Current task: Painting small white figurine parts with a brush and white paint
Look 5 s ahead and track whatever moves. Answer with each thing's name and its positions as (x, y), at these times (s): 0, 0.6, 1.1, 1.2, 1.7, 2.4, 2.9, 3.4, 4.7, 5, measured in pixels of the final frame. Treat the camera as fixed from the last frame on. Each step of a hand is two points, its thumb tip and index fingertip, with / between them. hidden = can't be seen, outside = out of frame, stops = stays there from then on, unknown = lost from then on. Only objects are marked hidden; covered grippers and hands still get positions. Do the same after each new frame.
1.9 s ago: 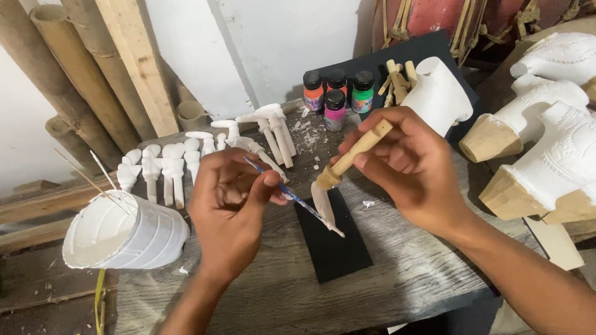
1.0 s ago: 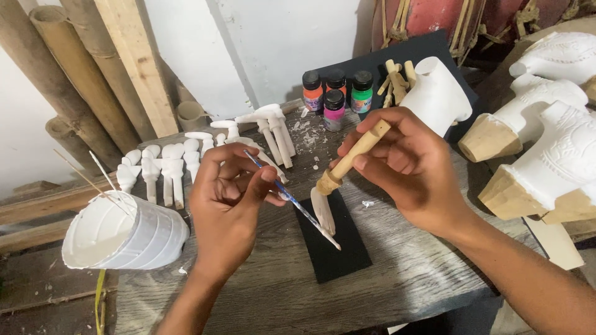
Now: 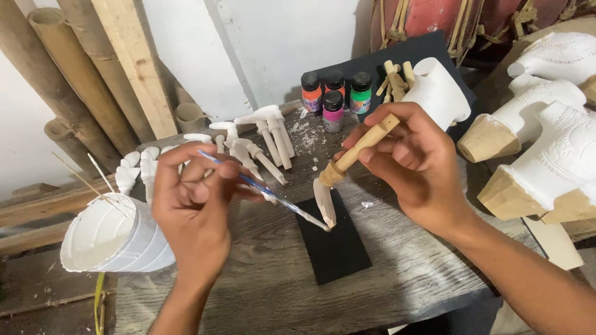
thin blue paintbrush: (264, 190) (252, 191) (254, 192) (250, 191) (255, 194) (265, 197) (261, 198) (262, 198) (268, 197) (269, 198)
wooden figurine arm with white hand: (346, 161) (353, 150) stops
left hand: (226, 166)/(211, 149) (217, 182)/(187, 177) (223, 181)/(195, 175) (213, 183)/(183, 181) (224, 186)/(196, 180) (238, 186)/(212, 181) (228, 192)/(202, 191) (232, 193)/(206, 192) (240, 190)/(215, 191) (245, 193)/(214, 196)
right hand: (363, 156)/(368, 126) (374, 139)/(384, 117) (373, 140)/(380, 117) (373, 140)/(381, 114) (373, 141)/(379, 116) (374, 141)/(382, 118) (373, 141)/(380, 118) (372, 135)/(384, 116) stops

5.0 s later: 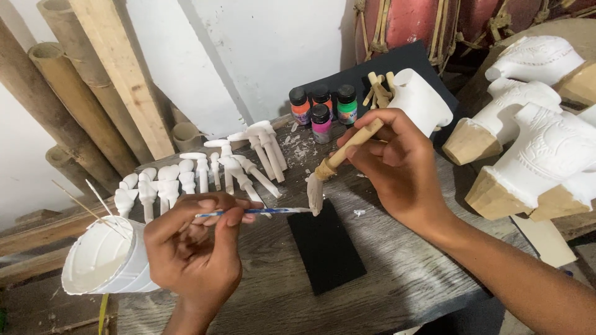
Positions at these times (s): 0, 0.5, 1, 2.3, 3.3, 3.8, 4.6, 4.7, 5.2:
thin blue paintbrush: (254, 211) (254, 214) (246, 216) (248, 209) (239, 207) outside (101, 268) (92, 268) (24, 262)
wooden figurine arm with white hand: (336, 159) (336, 160) (337, 160) (332, 166) (331, 168) stops
left hand: (232, 209)/(202, 213) (229, 213)/(202, 215) (219, 213)/(191, 219) (217, 200)/(190, 203) (214, 206)/(183, 213) outside (97, 270)/(84, 257) (79, 269)/(72, 257) outside
right hand: (349, 147)/(358, 129) (348, 151)/(358, 131) (349, 150)/(358, 131) (346, 157)/(350, 133) stops

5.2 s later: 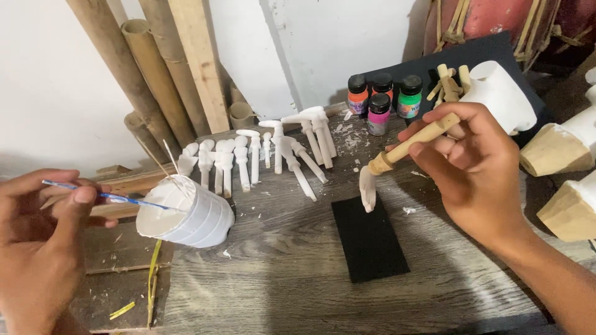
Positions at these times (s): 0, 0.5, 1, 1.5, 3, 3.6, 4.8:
thin blue paintbrush: (117, 198) (110, 190) (132, 149) (302, 151) (302, 170) (299, 172) (296, 168)
left hand: (87, 187)/(65, 176) (75, 178)/(53, 172) (68, 139)/(67, 128) (272, 139)/(261, 130) (273, 161)/(263, 154) (271, 163)/(259, 155) (261, 152)/(253, 146)
right hand: (414, 145)/(426, 123) (415, 148)/(423, 126) (412, 145)/(421, 123) (413, 141)/(420, 112) (406, 153)/(409, 103) (408, 156)/(408, 104) (415, 158)/(411, 108)

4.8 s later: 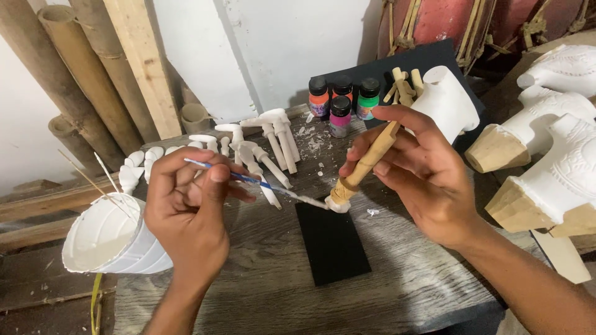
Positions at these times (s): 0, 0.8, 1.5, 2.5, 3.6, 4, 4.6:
left hand: (216, 167)/(206, 160) (220, 172)/(210, 165) (218, 167)/(207, 161) (223, 169)/(212, 161) (221, 167)/(208, 162) (219, 170)/(202, 164) (225, 181)/(206, 176)
right hand: (382, 167)/(375, 116) (377, 165)/(375, 113) (378, 166)/(378, 113) (376, 166)/(371, 116) (374, 168)/(371, 116) (372, 167)/(372, 115) (369, 163)/(370, 111)

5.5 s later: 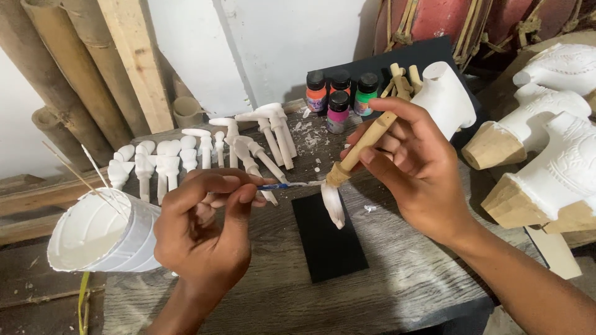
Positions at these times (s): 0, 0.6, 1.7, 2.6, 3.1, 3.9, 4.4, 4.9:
thin blue paintbrush: (264, 187) (259, 192) (258, 190) (251, 185) (261, 190) (249, 186) (236, 181) outside
wooden figurine arm with white hand: (350, 161) (344, 167) (345, 172) (351, 165) (352, 164) (353, 163) (356, 162) (360, 166)
left hand: (246, 189)/(225, 191) (246, 190)/(237, 190) (240, 188)/(224, 188) (232, 184)/(215, 183) (250, 182)/(249, 198) (230, 184)/(223, 189) (212, 180)/(200, 178) outside
right hand: (365, 155)/(369, 107) (359, 163)/(367, 116) (357, 163)/(371, 127) (362, 155)/(376, 127) (364, 155)/(377, 127) (365, 154)/(377, 124) (368, 152)/(378, 120) (373, 154)/(384, 123)

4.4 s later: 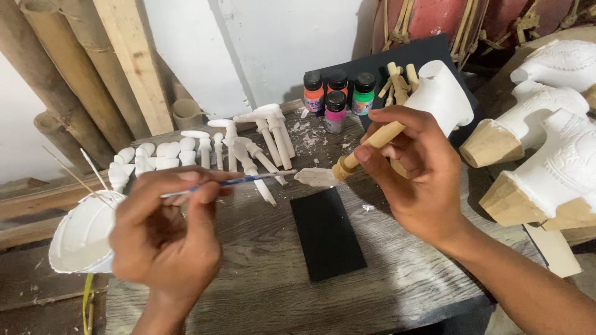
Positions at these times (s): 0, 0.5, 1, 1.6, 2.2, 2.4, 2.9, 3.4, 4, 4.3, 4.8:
thin blue paintbrush: (231, 182) outside (86, 247) (94, 238) (103, 227) (98, 218) (221, 124) (306, 113) (313, 118) stops
wooden figurine arm with white hand: (350, 162) (354, 167) (355, 168) (364, 166) (372, 159) (374, 155) (388, 149) (423, 143) (415, 146) (405, 148) (337, 199)
plastic cup of white paint: (102, 234) (102, 234) (102, 234) (102, 234) (117, 241) (113, 236) (233, 153) (320, 133) stops
left hand: (207, 182)/(195, 181) outside (53, 231)/(34, 219) (115, 261)/(31, 219) (145, 249)/(77, 219) (138, 239)/(74, 215) (262, 173)/(206, 111) (336, 148)/(297, 100) (348, 155)/(305, 97) (295, 142)/(258, 96) (307, 199)/(302, 179)
right hand: (362, 152)/(372, 120) (367, 154)/(378, 123) (367, 159)/(375, 124) (369, 151)/(373, 118) (371, 146)/(400, 79) (375, 140)/(381, 106) (396, 131)/(404, 100) (435, 120)/(457, 91) (425, 121)/(441, 92) (414, 125)/(428, 97) (335, 196)/(335, 154)

